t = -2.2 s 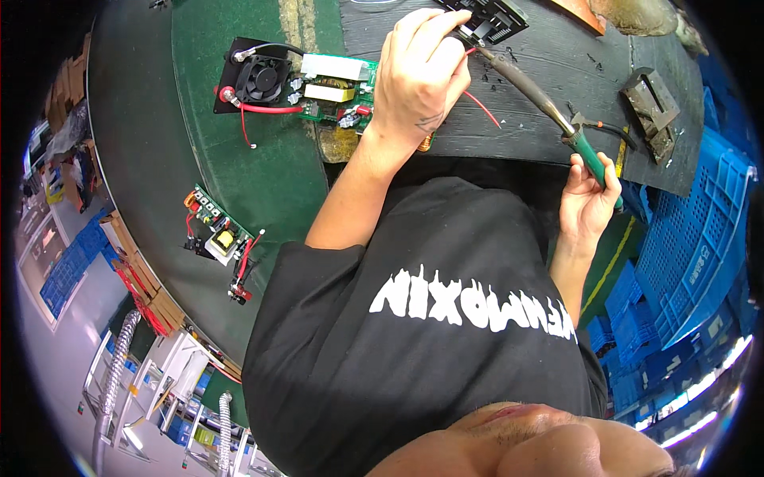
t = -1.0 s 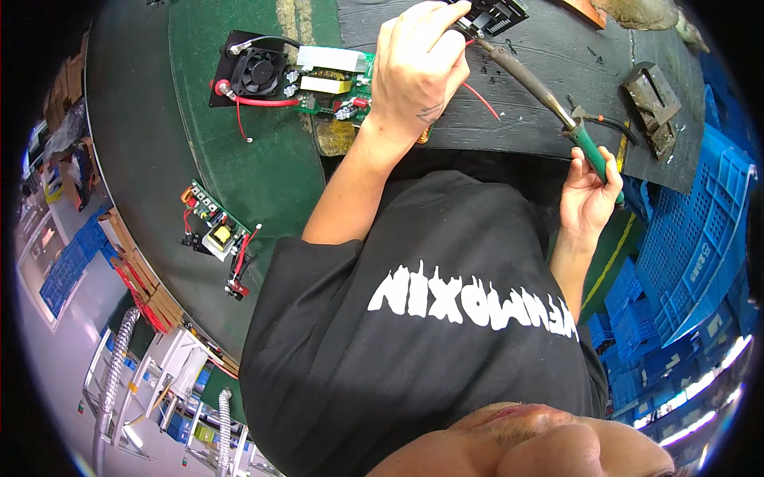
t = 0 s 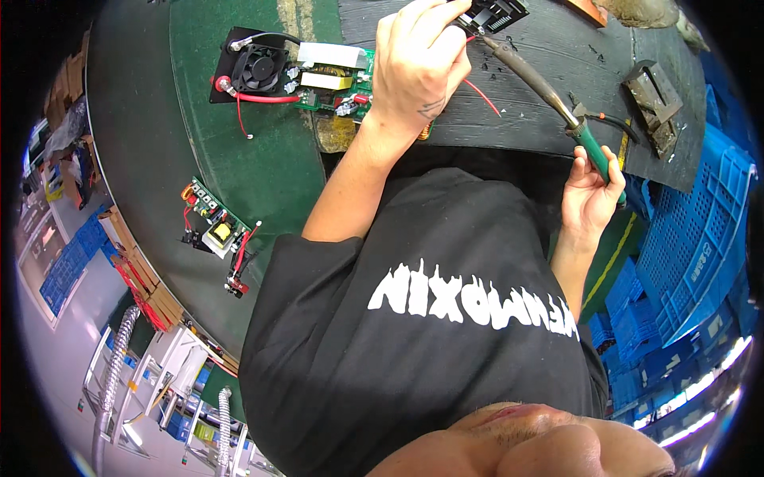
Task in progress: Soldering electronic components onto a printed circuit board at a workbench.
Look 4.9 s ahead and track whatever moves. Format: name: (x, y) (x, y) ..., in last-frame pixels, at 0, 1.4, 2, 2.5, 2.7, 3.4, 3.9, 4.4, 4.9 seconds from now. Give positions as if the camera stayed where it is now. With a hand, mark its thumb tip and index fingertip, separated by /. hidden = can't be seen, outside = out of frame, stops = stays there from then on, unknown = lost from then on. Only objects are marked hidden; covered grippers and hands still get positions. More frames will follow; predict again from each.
green-handled soldering iron: (566, 114) (578, 122) (590, 133) (586, 124) (583, 118) (569, 107) (573, 106) stops
left hand: (459, 43)/(465, 29) (458, 32)/(464, 21) (464, 87)/(466, 65) (470, 64)/(455, 60) (467, 56)/(452, 54) (464, 46)/(457, 45) stops
right hand: (616, 165)/(602, 146) (623, 180)/(615, 163) (627, 189)/(621, 174) (628, 184)/(621, 167) (630, 180)/(622, 162) (622, 157)/(609, 137) (627, 157)/(614, 137) stops

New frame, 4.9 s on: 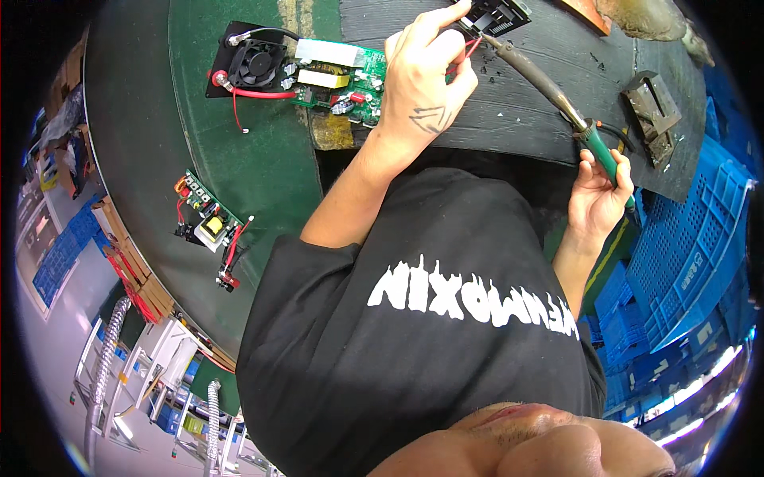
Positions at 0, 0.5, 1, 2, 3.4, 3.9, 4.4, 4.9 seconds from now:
green-handled soldering iron: (575, 117) (573, 115) (571, 114) (571, 116) (580, 118) (595, 131) (592, 141) (578, 128)
silver solder wire: outside outside outside outside outside outside (420, 30) (443, 48)
left hand: (468, 49)/(463, 51) (468, 49)/(469, 45) (469, 37)/(478, 30) (466, 34)/(479, 20) (466, 45)/(471, 29) outside (439, 41)/(440, 28) (466, 50)/(467, 43)
right hand: (625, 170)/(613, 152) (624, 168)/(613, 151) (624, 167)/(611, 148) (623, 167)/(611, 148) (629, 177)/(619, 160) (630, 196)/(625, 181) (629, 200)/(623, 184) (623, 184)/(615, 167)

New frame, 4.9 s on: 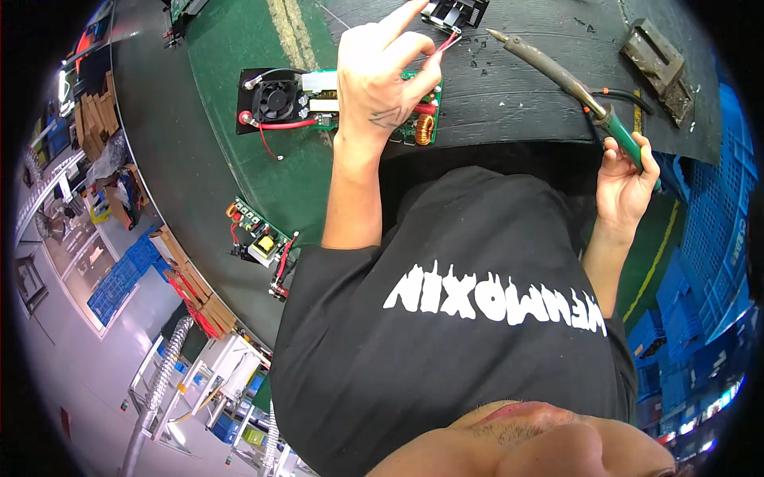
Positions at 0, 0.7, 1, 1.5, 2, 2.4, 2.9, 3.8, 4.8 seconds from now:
green-handled soldering iron: (587, 100) (571, 89) (568, 90) (569, 90) (569, 91) (569, 91) (570, 91) (588, 101) (611, 105)
green circuit board with fan: (325, 103) (325, 103) (325, 103) (325, 103) (325, 103) (325, 103) (325, 103) (325, 103) (343, 115)
silver solder wire: (412, 57) (417, 54) (416, 55) (417, 56) (418, 55) (420, 46) (418, 45) (382, 48) (314, 24)
left hand: (438, 52)/(433, 46) (429, 51)/(418, 48) (429, 51)/(420, 49) (434, 50)/(430, 41) (430, 51)/(423, 46) (426, 48)/(423, 38) (423, 46)/(420, 34) (393, 41)/(381, 39) (343, 126)/(346, 65)
right hand: (647, 151)/(634, 133) (637, 135)/(621, 116) (635, 135)/(618, 117) unknown

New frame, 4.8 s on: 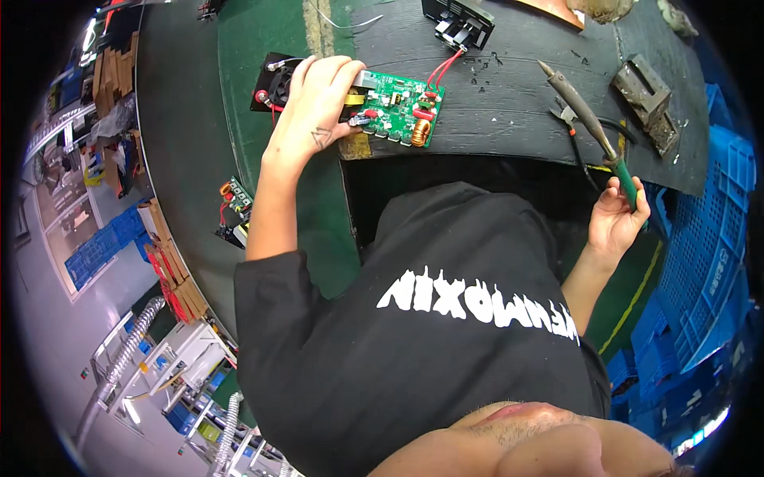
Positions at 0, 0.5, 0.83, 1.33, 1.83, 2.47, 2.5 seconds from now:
green-handled soldering iron: (599, 134) (611, 138) (615, 109) (564, 64) (550, 67) stops
green circuit board with fan: (356, 101) (345, 115) (280, 187) (255, 331) (312, 321) (299, 338) (299, 338)
green circuit board with fan: (236, 212) (236, 212) (236, 212) (236, 212) (236, 212) (260, 236) (263, 237)
black socket panel: (458, 21) (446, 31) (372, 101) (212, 309) (285, 335) (280, 354) (280, 354)
left hand: (350, 120)/(365, 63) (359, 118)/(350, 70) (322, 156)/(263, 133) (264, 308)/(244, 334) (304, 302)/(296, 325) (280, 263)/(270, 257) (286, 266)/(277, 259)
right hand: (643, 196)/(635, 178) (647, 199)/(640, 182) (657, 174)/(649, 160) (639, 119)/(623, 106) (628, 112)/(611, 100) stops

